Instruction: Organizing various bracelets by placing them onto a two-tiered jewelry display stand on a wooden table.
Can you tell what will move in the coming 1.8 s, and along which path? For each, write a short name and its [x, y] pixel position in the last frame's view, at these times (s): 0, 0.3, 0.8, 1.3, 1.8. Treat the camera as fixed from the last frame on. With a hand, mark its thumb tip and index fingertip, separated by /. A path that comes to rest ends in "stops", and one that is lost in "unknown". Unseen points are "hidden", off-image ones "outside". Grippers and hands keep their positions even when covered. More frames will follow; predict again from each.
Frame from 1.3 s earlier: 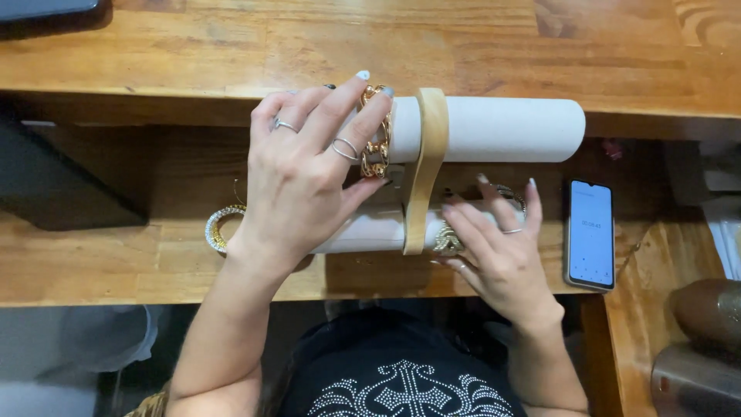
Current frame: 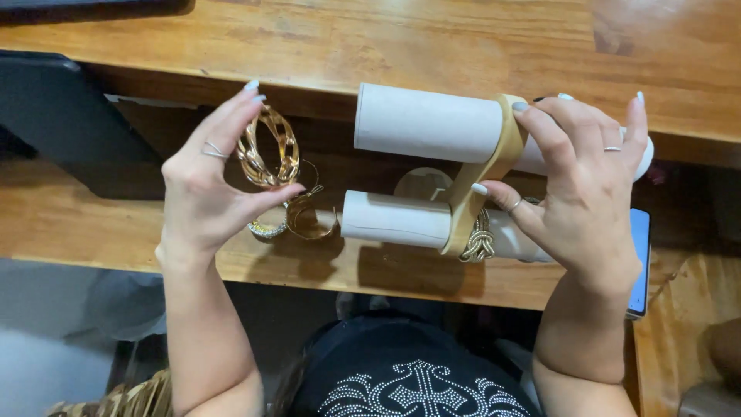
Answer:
chunky gold chain-link bracelet: [269, 147] [310, 207] [333, 225] [335, 221] [332, 210]
left hand: [303, 181]/[261, 105] [329, 240]/[315, 169] [351, 248]/[349, 193] [354, 241]/[350, 191] [354, 219]/[334, 175]

